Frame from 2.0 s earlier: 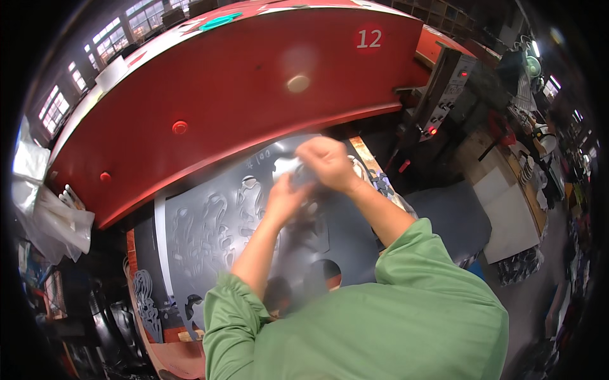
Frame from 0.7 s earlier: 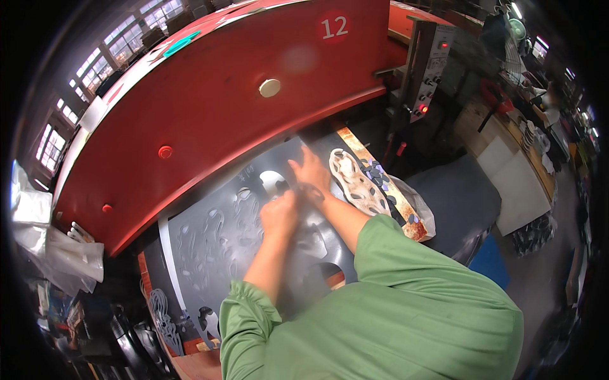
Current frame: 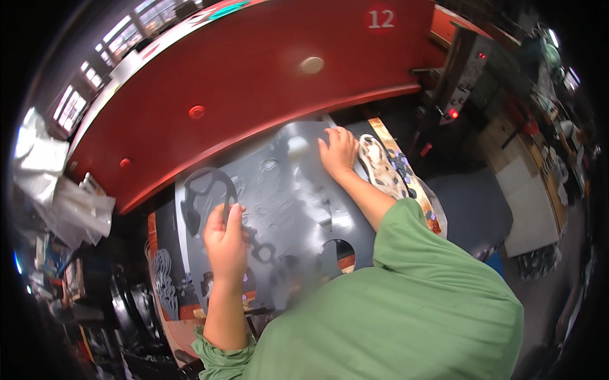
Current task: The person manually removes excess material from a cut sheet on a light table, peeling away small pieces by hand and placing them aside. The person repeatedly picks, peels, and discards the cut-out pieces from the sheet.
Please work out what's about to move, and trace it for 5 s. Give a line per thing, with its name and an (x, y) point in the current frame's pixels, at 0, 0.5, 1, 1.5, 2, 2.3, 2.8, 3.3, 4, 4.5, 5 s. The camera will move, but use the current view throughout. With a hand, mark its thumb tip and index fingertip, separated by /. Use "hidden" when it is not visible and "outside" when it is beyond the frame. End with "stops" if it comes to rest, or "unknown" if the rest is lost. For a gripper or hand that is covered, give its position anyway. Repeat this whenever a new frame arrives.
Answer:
large gray die-cut sheet: (276, 217) (205, 259) (205, 259) (205, 259) (205, 259) (205, 259) (205, 259) (205, 259) (205, 259) (205, 259) (244, 237)
gray lattice cut-out piece: (231, 217) (262, 223) (274, 212) (277, 212) (295, 234) (282, 233) (273, 243) (290, 230) (214, 232) (166, 277) (164, 283)
left hand: (235, 207)/(240, 210) (239, 205)/(248, 203) (273, 232)/(273, 236) (269, 213)/(255, 206) (269, 211)/(261, 203) (258, 218)/(255, 212) (243, 215)/(245, 211) (159, 255)/(166, 256) (236, 249)/(225, 236) (172, 298)/(159, 298) (284, 250)/(271, 231)
right hand: (320, 141)/(329, 131) (270, 211)/(268, 216) (287, 203)/(285, 207) (292, 213)/(289, 211) (269, 204)/(260, 184) (265, 215)/(270, 214) (254, 216)/(253, 214) (271, 185)/(284, 185) (178, 190)/(177, 189) (196, 230)/(189, 210) (302, 248)/(281, 215)

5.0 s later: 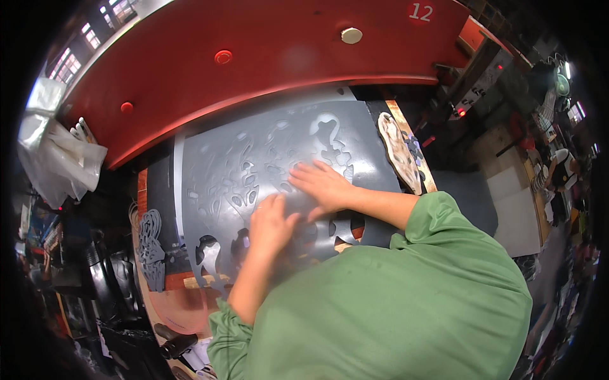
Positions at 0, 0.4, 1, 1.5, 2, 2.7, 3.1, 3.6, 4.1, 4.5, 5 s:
large gray die-cut sheet: (281, 185) (293, 175) (283, 181) (300, 169) (287, 166) (293, 160) (305, 173) (322, 208) (307, 185) (291, 184) (300, 190)
right hand: (311, 216)/(293, 179) (296, 196)/(292, 179) (306, 81)/(308, 90) (288, 183)/(288, 173) (282, 126)/(284, 116) (273, 115)/(278, 100) (246, 126)/(250, 123) (242, 176)/(241, 177) (260, 111)/(278, 109) (250, 120)/(267, 119) (254, 144)/(278, 142)

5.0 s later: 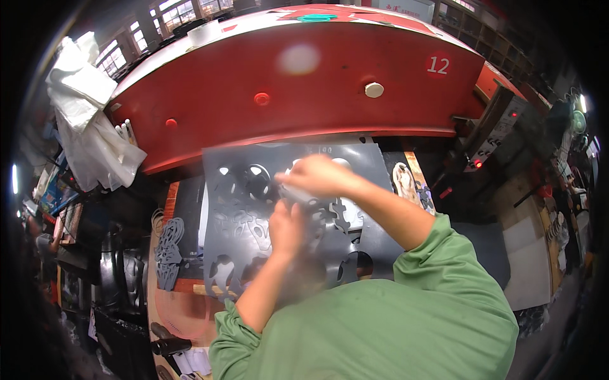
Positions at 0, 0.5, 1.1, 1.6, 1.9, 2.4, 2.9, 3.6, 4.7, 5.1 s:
large gray die-cut sheet: (304, 218) (295, 225) (296, 233) (299, 235) (298, 232) (298, 237) (299, 236) (297, 236) (308, 233) (303, 233)
left hand: (295, 203)/(293, 207) (282, 176)/(268, 159) (272, 155)/(258, 161) (270, 156)/(257, 163) (284, 163)/(283, 154) (291, 202)/(292, 197) (287, 201)/(292, 196) (287, 204)/(291, 200) (312, 219)/(298, 215) (310, 210)/(284, 213)
right hand: (279, 179)/(299, 181) (294, 204)/(298, 200) (293, 205)/(298, 202) (301, 196)/(301, 198) (305, 191)/(303, 194) (304, 212)/(306, 207) (294, 205)/(304, 203) (302, 199)/(306, 212) (312, 193)/(304, 203) (295, 186)/(296, 201)

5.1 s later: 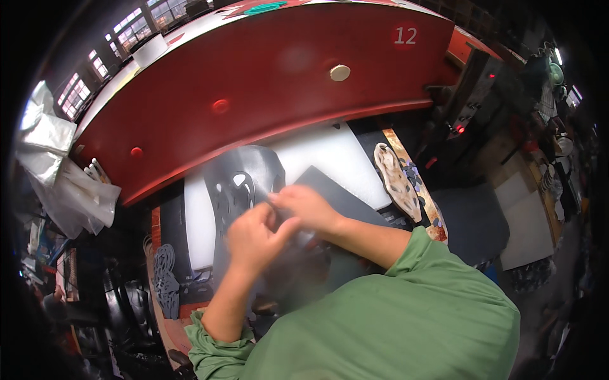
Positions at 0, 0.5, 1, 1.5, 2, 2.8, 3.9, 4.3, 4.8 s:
large gray die-cut sheet: (290, 242) (293, 260) (299, 261) (299, 250) (301, 244) (302, 236) (294, 231) (294, 231) (291, 236)
gray lattice cut-out piece: (295, 233) (287, 241) (256, 244) (275, 213) (280, 206) (289, 205) (290, 213) (297, 217) (292, 212)
left hand: (292, 218)/(267, 226) (266, 229)/(271, 234) (227, 218)/(235, 227) (259, 185)/(261, 197) (275, 173)/(274, 183) (267, 168)/(265, 172) (279, 199)/(276, 197) (282, 203)/(280, 208) (277, 209)/(259, 207)
right hand: (273, 195)/(277, 209) (268, 209)/(280, 219) (285, 189)/(296, 198) (282, 221)/(277, 199) (283, 184)/(291, 199) (303, 183)/(301, 191) (266, 192)/(270, 170) (272, 182)/(281, 180) (272, 184)/(274, 178)

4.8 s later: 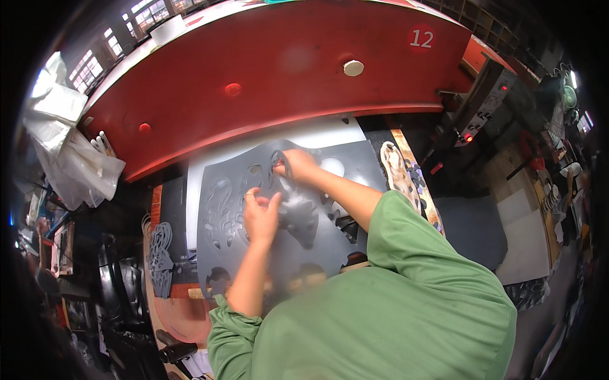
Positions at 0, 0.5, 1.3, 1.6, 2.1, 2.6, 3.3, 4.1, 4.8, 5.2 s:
gray lattice cut-out piece: (293, 201) (292, 194) (299, 199) (301, 199) (305, 204) (307, 196) (302, 192) (288, 193) stops
left hand: (279, 196)/(261, 192) (292, 206)/(280, 198) (297, 192)/(295, 203) (292, 190)/(297, 195) (288, 182)/(294, 188) (288, 194)/(288, 196) (269, 201)/(293, 195) (270, 217)/(273, 212) (295, 203)/(282, 197) (290, 208)/(280, 205)
right hand: (276, 171)/(279, 166) (298, 177)/(299, 171) (302, 207)/(306, 196) (297, 199)/(298, 194) (308, 186)/(312, 182) (311, 199)/(311, 188) (302, 165)/(311, 170) (304, 206)/(307, 193) (298, 189)/(287, 196) (290, 195)/(294, 200)

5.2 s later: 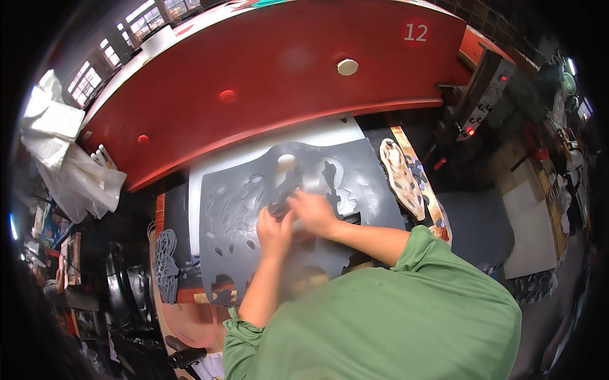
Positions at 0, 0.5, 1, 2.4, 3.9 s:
large gray die-cut sheet: (293, 223) (293, 223) (293, 223) (271, 230) (267, 235)
gray lattice cut-out piece: (285, 195) (330, 176) (294, 91) (181, 241) (181, 241)
gray lattice cut-out piece: hidden (254, 204) (254, 204) (254, 204) (258, 173)
left hand: (290, 212)/(281, 209) (251, 219)/(255, 218) (276, 226)/(267, 213) (251, 267)/(232, 254) (257, 272)/(232, 238)
right hand: (289, 199)/(294, 203) (349, 131)/(342, 141) (364, 44)/(339, 57) (264, 256)/(244, 237) (229, 126)/(232, 129)

